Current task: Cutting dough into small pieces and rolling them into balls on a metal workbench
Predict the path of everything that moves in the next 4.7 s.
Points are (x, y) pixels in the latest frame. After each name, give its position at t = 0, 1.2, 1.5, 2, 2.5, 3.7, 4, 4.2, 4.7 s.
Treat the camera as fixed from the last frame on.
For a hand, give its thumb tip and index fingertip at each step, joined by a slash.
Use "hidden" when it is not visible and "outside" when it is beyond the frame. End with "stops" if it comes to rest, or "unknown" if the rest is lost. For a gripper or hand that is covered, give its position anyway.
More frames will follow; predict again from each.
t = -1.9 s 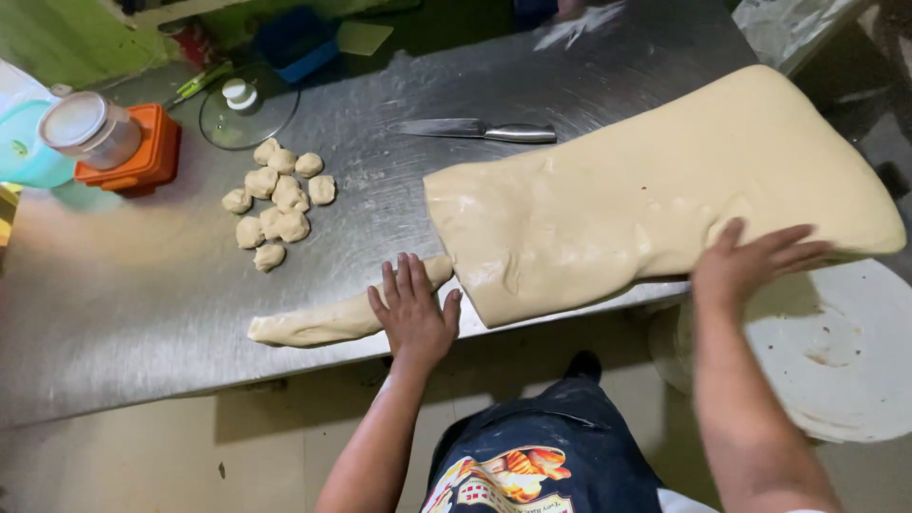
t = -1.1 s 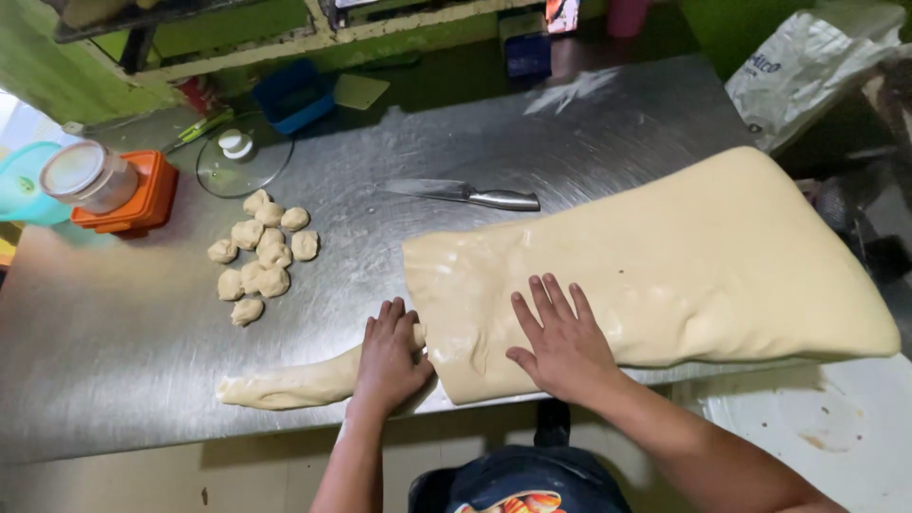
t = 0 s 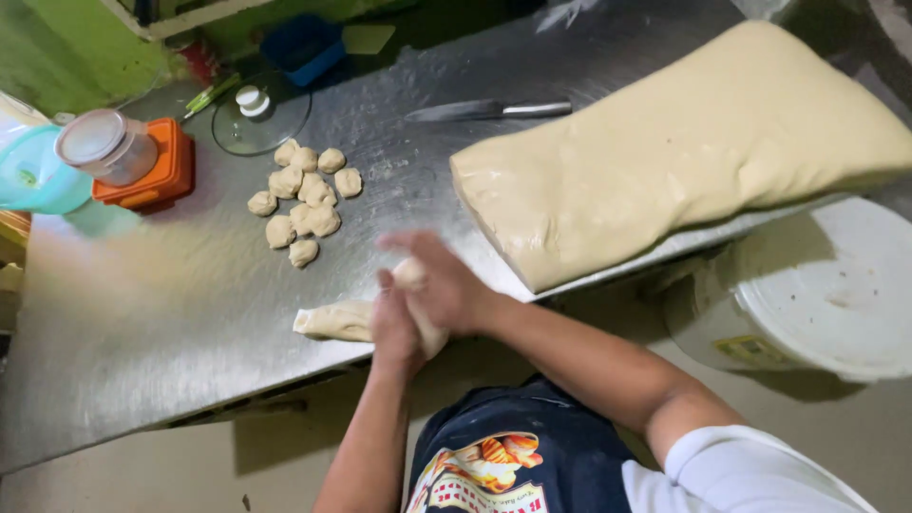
long dough strip: (388, 322) (375, 330) (376, 302) (359, 294) (377, 343) (326, 273) (383, 323) (323, 334) (403, 316)
small dough ball: hidden hidden hidden hidden (351, 204) (375, 233) stops
left hand: (386, 272)/(422, 285) (366, 290)/(394, 294) (363, 255)/(385, 256) (311, 277)/(336, 253) (424, 330)/(428, 339) (317, 241)/(354, 240) (365, 311)/(358, 296) (244, 293)/(278, 262) (442, 296)/(432, 335)
right hand: (388, 281)/(391, 264) (353, 267)/(369, 258) (347, 242)/(363, 232) (333, 267)/(351, 280) (336, 243)/(348, 207) (296, 295)/(283, 253) (296, 228)/(315, 199) (273, 322)/(292, 308) (318, 228)/(341, 182)

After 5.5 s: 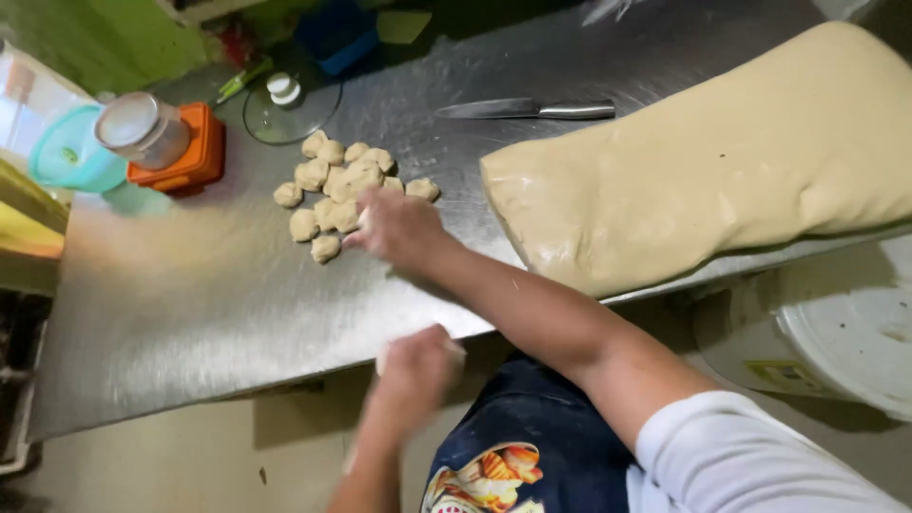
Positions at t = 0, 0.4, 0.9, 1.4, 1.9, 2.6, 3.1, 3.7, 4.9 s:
steel kitchen knife: (529, 110) (529, 110) (529, 110) (529, 110) (529, 110) (529, 110) (529, 110) (529, 110) (548, 182)
long dough strip: (413, 359) (385, 346) (511, 435) (412, 385) (388, 415) (557, 444) (414, 353) hidden hidden
small dough ball: hidden hidden hidden hidden hidden hidden hidden (307, 313) (265, 253)
left hand: (419, 326)/(422, 318) (320, 309)/(364, 288) (500, 404)/(509, 416) (399, 368)/(400, 339) (360, 379)/(391, 351) (540, 409)/(541, 422) (392, 326)/(418, 317) (336, 315)/(322, 298) (511, 225)/(503, 170)
right hand: (341, 246)/(364, 209) (328, 298)/(339, 285) (360, 307)/(368, 243) (396, 399)/(383, 353) (331, 352)/(348, 330) (407, 291)/(422, 254) (395, 358)/(396, 335) (366, 284)/(358, 226) (559, 213)/(560, 183)

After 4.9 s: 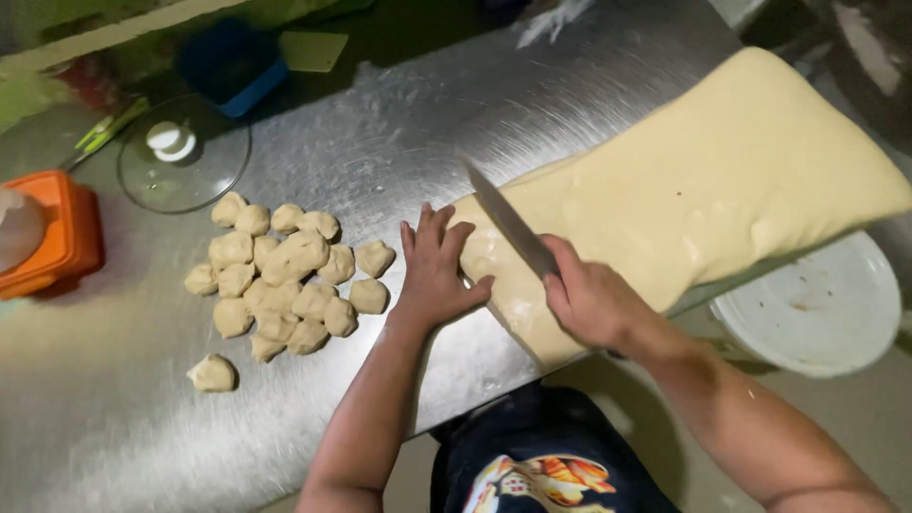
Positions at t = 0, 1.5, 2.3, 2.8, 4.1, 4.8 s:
steel kitchen knife: (530, 249) (601, 192) (606, 199) stops
long dough strip: hidden (391, 379) (356, 363) (385, 382) (319, 430) (337, 406)
left hand: (490, 286)/(473, 229) (352, 438)/(326, 432) (342, 367)/(303, 329) (425, 373)/(400, 327) (305, 375)/(347, 364) (334, 369)/(353, 352)
right hand: (547, 282)/(541, 246) (574, 275)/(571, 240) (424, 301)/(444, 250) (506, 329)/(499, 298) (307, 389)/(298, 363) (315, 377)/(329, 344)

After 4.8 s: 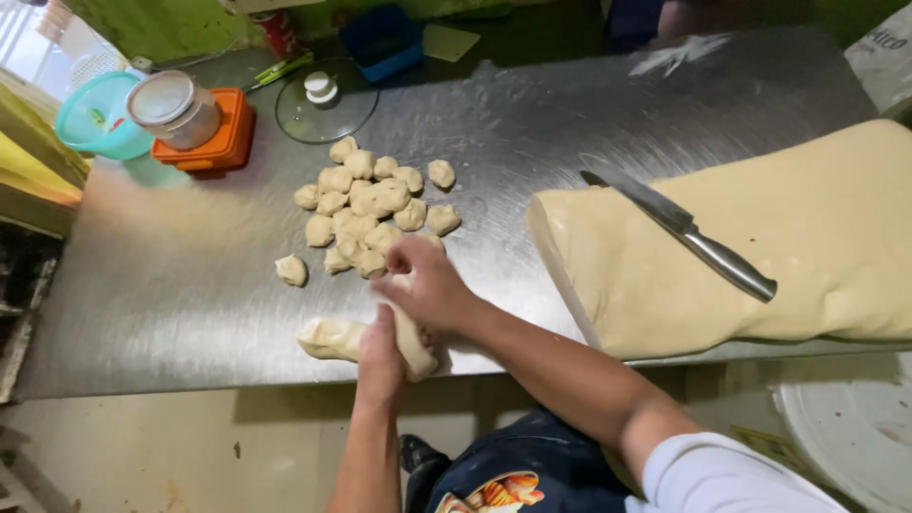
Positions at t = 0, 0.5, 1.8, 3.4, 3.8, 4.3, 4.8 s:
long dough strip: (382, 338) (368, 357) (369, 347) (419, 392) (370, 334) (422, 355) (416, 337)
left hand: (389, 308)/(408, 304) (403, 340)/(411, 323) (433, 337)/(432, 343) (425, 345)/(423, 347) (344, 261)/(385, 279) (409, 290)/(420, 297) (383, 268)/(409, 276)
right hand: (374, 301)/(393, 281) (383, 276)/(399, 251) (384, 244)/(403, 232) (360, 234)/(386, 209) (331, 269)/(348, 267) (383, 232)/(397, 199) (373, 270)/(385, 258)

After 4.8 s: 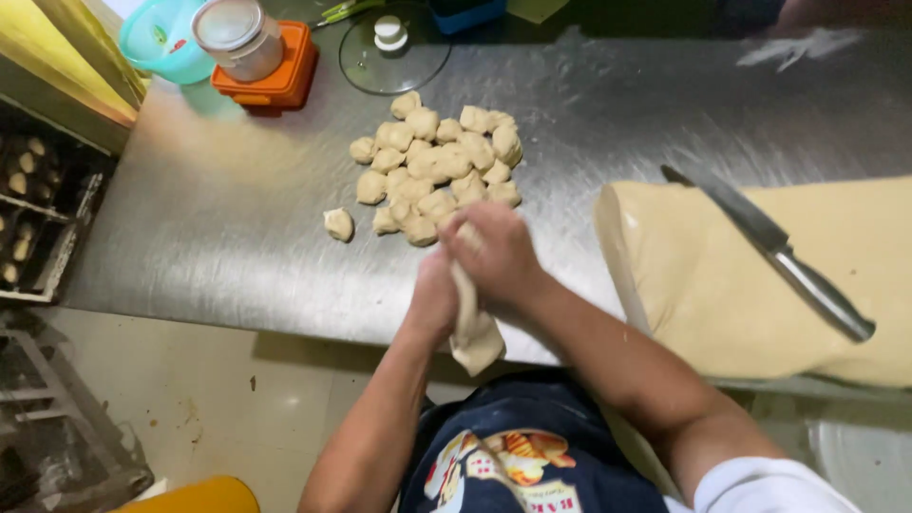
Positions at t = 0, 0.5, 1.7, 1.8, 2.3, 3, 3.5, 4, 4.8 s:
long dough strip: (472, 316) (422, 317) (489, 327) (539, 400) (401, 303) (433, 253) (484, 421) (382, 284) (432, 305)
left hand: (447, 239)/(471, 252) (390, 242)/(427, 233) (496, 299)/(495, 292) (546, 366)/(542, 384) (439, 253)/(455, 240) (404, 240)/(427, 229) (478, 378)/(474, 390) (381, 267)/(413, 266) (387, 288)/(438, 273)
right hand: (438, 240)/(452, 229) (396, 252)/(413, 256) (463, 194)/(490, 179) (452, 192)/(492, 152) (375, 287)/(392, 253) (402, 253)/(420, 245) (388, 236)/(410, 210) (344, 299)/(360, 262) (405, 293)/(418, 298)

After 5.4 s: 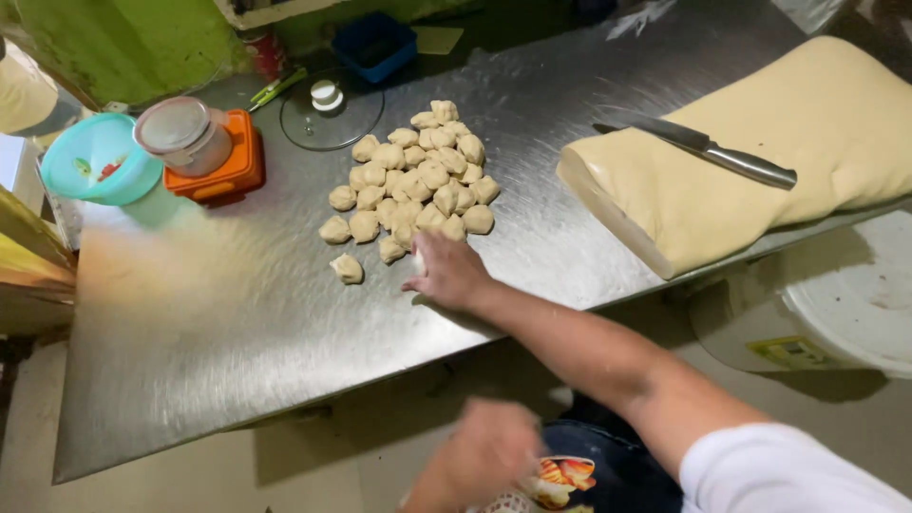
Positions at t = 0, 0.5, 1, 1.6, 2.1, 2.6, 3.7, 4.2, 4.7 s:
steel kitchen knife: (704, 147) (704, 139) (724, 149) (609, 143) (689, 215) (769, 164) (745, 122) stops
long dough strip: hidden hidden hidden (620, 214) (593, 211) (503, 284) (513, 258) (506, 270) (519, 268)
left hand: (491, 408)/(503, 421) (565, 295)/(582, 286) (607, 182)/(541, 152) (595, 172)/(575, 158) (536, 209)/(510, 189) (453, 317)/(412, 322) (481, 290)/(465, 279) (641, 248)/(608, 209) (554, 229)/(560, 212)
right hand: (394, 292)/(405, 262) (668, 188)/(679, 148) (730, 184)/(730, 183) (639, 172)/(611, 145) (745, 268)/(695, 222) (782, 201)/(765, 161) (553, 278)/(553, 237) (679, 194)/(682, 156) (606, 264)/(590, 233)

